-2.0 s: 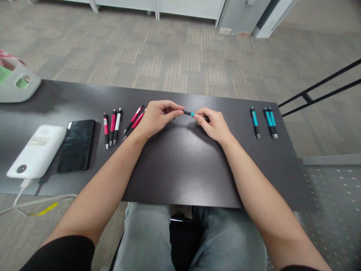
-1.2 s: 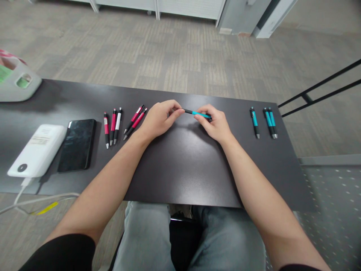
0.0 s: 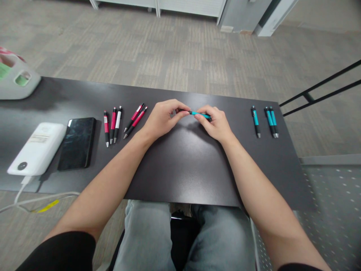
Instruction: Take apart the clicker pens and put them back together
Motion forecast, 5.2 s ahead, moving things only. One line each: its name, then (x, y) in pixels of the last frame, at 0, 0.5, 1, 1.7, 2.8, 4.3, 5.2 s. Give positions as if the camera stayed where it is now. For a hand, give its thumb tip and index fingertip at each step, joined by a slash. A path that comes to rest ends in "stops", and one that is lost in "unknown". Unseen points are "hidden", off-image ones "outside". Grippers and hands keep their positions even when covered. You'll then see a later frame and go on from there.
left hand: (190, 112)/(190, 115) (190, 114)/(189, 114) (190, 115)/(188, 119) (189, 112)/(188, 113) (189, 105)/(179, 104) (193, 113)/(184, 103) (190, 109)/(185, 115)

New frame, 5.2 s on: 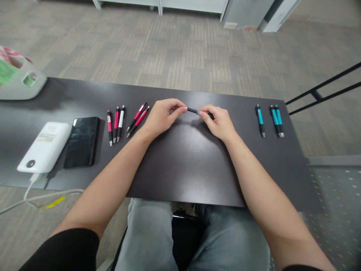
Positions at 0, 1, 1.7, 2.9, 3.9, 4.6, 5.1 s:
teal clicker pen: (198, 112) (198, 114) (202, 112) (295, 118) (284, 122) stops
right hand: (192, 114)/(196, 118) (193, 115)/(195, 118) (194, 114)/(201, 116) (285, 116)/(298, 112) (271, 119)/(282, 119) (273, 122)/(280, 120) (272, 119)/(275, 116)

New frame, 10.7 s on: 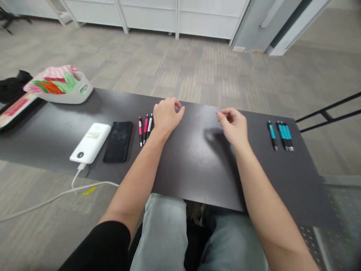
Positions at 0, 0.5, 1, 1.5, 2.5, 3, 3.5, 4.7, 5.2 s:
red clicker pen: hidden hidden (172, 99) (205, 114) (214, 118) (217, 121) (213, 115) (217, 119) (218, 118)
left hand: (186, 109)/(181, 110) (170, 115)/(167, 114) (172, 102)/(174, 99) (202, 103)/(191, 101) (213, 129)/(206, 124) (206, 107)/(207, 107) (208, 106)/(208, 110) (201, 104)/(195, 106) (201, 128)/(199, 127)
right hand: (219, 115)/(220, 119) (204, 123)/(204, 127) (203, 124)/(202, 127) (200, 118)/(196, 123) (209, 115)/(209, 117) (207, 114)/(206, 126) unknown

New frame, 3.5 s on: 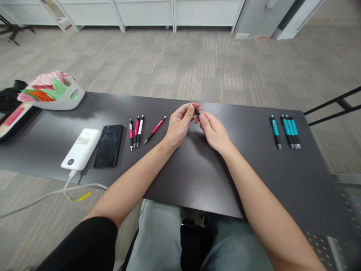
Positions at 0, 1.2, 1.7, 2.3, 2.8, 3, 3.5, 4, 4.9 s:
red clicker pen: (199, 115) (208, 117) (209, 116) (200, 122) (196, 116) (199, 118) stops
left hand: (198, 104)/(199, 108) (191, 102)/(187, 104) (196, 127)/(194, 126) (198, 108)/(199, 102) (198, 107)/(191, 109) (198, 106)/(186, 111) (200, 107)/(185, 110) (203, 106)/(187, 111) (192, 100)/(181, 106)

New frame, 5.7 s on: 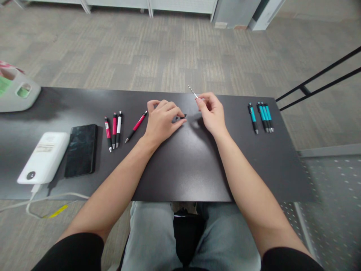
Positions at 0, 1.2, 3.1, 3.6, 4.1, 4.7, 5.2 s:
red clicker pen: (197, 99) (197, 98) hidden outside outside (256, 201) (226, 124)
black pen grip section: (182, 117) (190, 122) (182, 118) stops
left hand: (192, 124)/(183, 120) (185, 131)/(195, 118) (136, 88)/(162, 94) (64, 196)/(170, 162) outside/(183, 236) (184, 139)/(171, 114) (193, 184)/(188, 157)

